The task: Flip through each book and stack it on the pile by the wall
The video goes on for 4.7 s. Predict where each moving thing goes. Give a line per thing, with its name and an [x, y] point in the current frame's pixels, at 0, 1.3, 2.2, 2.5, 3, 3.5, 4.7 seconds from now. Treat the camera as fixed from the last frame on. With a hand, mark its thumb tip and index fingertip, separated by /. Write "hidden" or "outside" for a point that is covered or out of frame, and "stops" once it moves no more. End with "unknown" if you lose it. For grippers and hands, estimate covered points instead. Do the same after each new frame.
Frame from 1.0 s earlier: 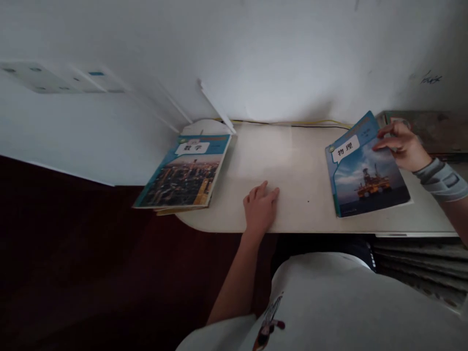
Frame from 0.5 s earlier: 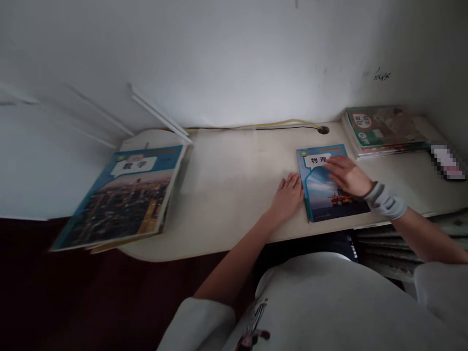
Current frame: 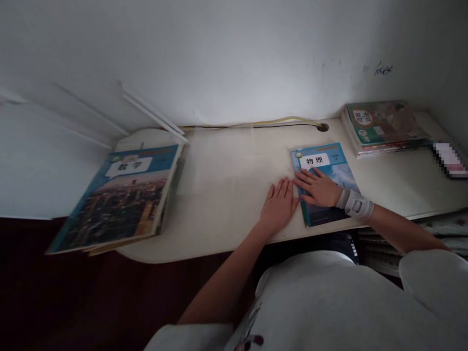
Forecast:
blue physics textbook: [325, 183] [324, 184] [315, 185] [313, 190] [310, 191] [311, 189] [303, 189]
clear plastic book cover: [303, 187] [303, 187] [303, 187] [303, 187] [283, 197] [284, 194] [291, 192]
left hand: [296, 199]/[291, 183] [318, 234]/[309, 188] [286, 189]/[277, 177] [280, 202]/[257, 183] [269, 204]/[254, 190] [256, 202]/[253, 189] [267, 219]/[266, 205]
right hand: [298, 198]/[290, 182] [344, 185]/[346, 171] [288, 182]/[285, 161] [276, 186]/[273, 167] [268, 201]/[264, 181] [275, 202]/[272, 180] [289, 238]/[277, 235]

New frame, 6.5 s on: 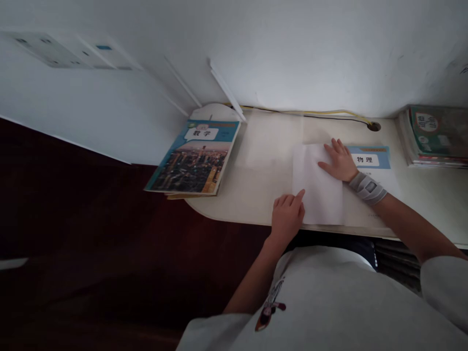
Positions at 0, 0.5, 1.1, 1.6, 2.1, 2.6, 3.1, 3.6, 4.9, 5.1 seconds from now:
blue physics textbook: [344, 185] [342, 187] [340, 186] [340, 185] [363, 179] [367, 184] [365, 188] [354, 191] stops
clear plastic book cover: [335, 185] [337, 187] [337, 187] [338, 186] [353, 185] [366, 184] [364, 188] [354, 189] stops
left hand: [299, 203]/[303, 192] [327, 219]/[327, 203] [332, 224]/[340, 212] [269, 178]/[269, 175] unknown
right hand: [319, 164]/[323, 145] [317, 158]/[320, 142] [312, 155]/[321, 141] [314, 151]/[319, 140] [371, 135]/[353, 137] [390, 196]/[388, 176] [365, 214]/[360, 195] [392, 171]/[393, 169] [394, 165]/[391, 165] [394, 159]/[390, 157]

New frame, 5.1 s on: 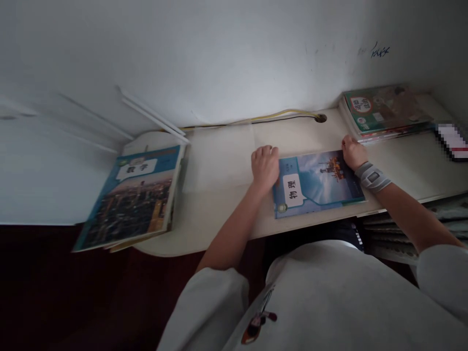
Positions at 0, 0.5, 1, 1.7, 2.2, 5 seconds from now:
blue physics textbook: [318, 183] [315, 182] [319, 183] [315, 177] [315, 183] [371, 111]
clear plastic book cover: [318, 182] [315, 182] [319, 183] [315, 177] [315, 183] [371, 111]
left hand: [278, 157]/[280, 152] [317, 188]/[310, 170] [280, 166]/[276, 155] [303, 157]/[298, 150] [305, 152]/[297, 154] [363, 113]/[349, 102]
right hand: [344, 143]/[341, 142] [315, 193]/[315, 171] [340, 160]/[343, 146] [313, 161]/[316, 146] [315, 163]/[317, 152] [388, 93]/[391, 95]

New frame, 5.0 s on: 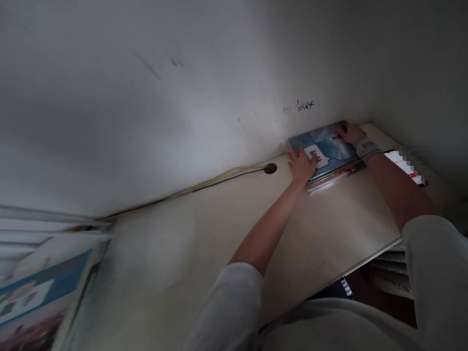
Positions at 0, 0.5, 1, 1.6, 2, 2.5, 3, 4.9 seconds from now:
blue math textbook with city cover: [37, 307] [37, 307] [37, 307] [37, 307] [37, 307] [37, 307] [37, 307] [187, 233]
clear plastic book cover: [150, 253] [150, 253] [166, 247] [173, 247] [183, 272] [227, 262] [248, 246] [270, 226]
left hand: [315, 156]/[300, 147] [315, 154]/[298, 143] [220, 245]/[210, 226] [183, 263]/[189, 252] outside outside [261, 290]/[253, 267] outside
right hand: [336, 129]/[342, 128] [340, 126]/[347, 119] [263, 234]/[260, 211] [244, 247]/[246, 227] [195, 317]/[191, 281] [314, 290]/[302, 258] [281, 263]/[283, 236] [214, 339]/[213, 289]

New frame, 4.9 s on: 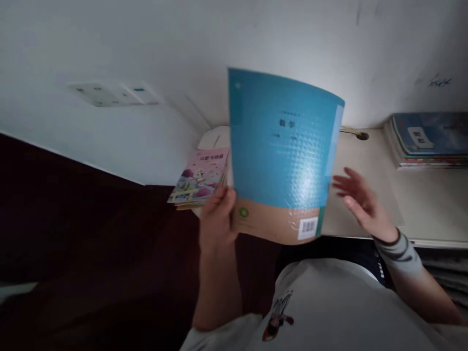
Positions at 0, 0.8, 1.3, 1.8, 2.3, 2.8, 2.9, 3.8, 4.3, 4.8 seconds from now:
blue math textbook with city cover: [283, 156] [299, 185] [300, 185] [319, 182] [316, 188] [310, 186] [310, 187] [311, 186] [317, 187] [320, 188]
clear plastic book cover: [344, 185] [344, 185] [344, 185] [344, 185] [344, 185] [353, 183] [355, 183] [355, 181] [362, 181] [364, 182]
left hand: [244, 191]/[245, 190] [274, 199]/[276, 193] [276, 199]/[271, 188] [348, 218]/[350, 184] [341, 212]/[352, 204] [334, 205]/[340, 198] [336, 205]/[341, 198] [343, 207]/[349, 200] [351, 211]/[358, 205] [359, 210]/[366, 204]
right hand: [336, 200]/[333, 177] [318, 188]/[325, 181] [311, 207]/[320, 186] [363, 182]/[360, 170] [369, 210]/[375, 193] [375, 204]/[375, 193] [375, 204]/[375, 192] [381, 203]/[376, 194] [386, 202]/[380, 192] [391, 202]/[386, 191]

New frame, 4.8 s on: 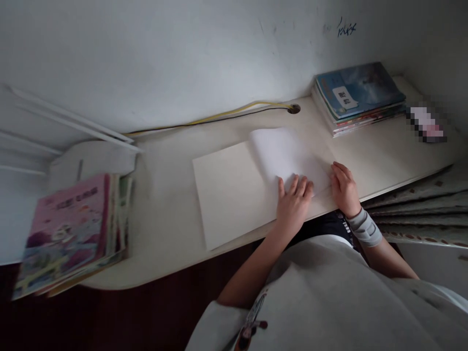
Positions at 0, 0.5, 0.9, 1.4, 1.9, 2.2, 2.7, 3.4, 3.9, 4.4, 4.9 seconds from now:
blue math textbook with city cover: [260, 185] [262, 189] [266, 187] [265, 189] [266, 193] [267, 194] [264, 191] [271, 188] [277, 187] [277, 179] [277, 183]
clear plastic book cover: [285, 175] [286, 177] [286, 176] [286, 179] [285, 181] [285, 183] [282, 184] [284, 185] [286, 186] [288, 177] [289, 182]
left hand: [308, 195]/[314, 185] [306, 205]/[316, 194] [307, 205]/[316, 197] [310, 209]/[315, 201] [310, 209]/[316, 200] [310, 207]/[317, 200] [268, 202]/[267, 182] [204, 216]/[192, 202] [209, 213]/[199, 201] [258, 209]/[255, 195] [320, 202]/[327, 195]
right hand: [334, 176]/[328, 165] [329, 178]/[326, 164] [321, 164]/[317, 154] [304, 138]/[305, 132] [305, 128]/[302, 126] [298, 130]/[297, 131] [262, 179]/[255, 165] [275, 192]/[263, 178] [284, 187]/[273, 172] [313, 164]/[305, 147] [345, 201]/[351, 177]

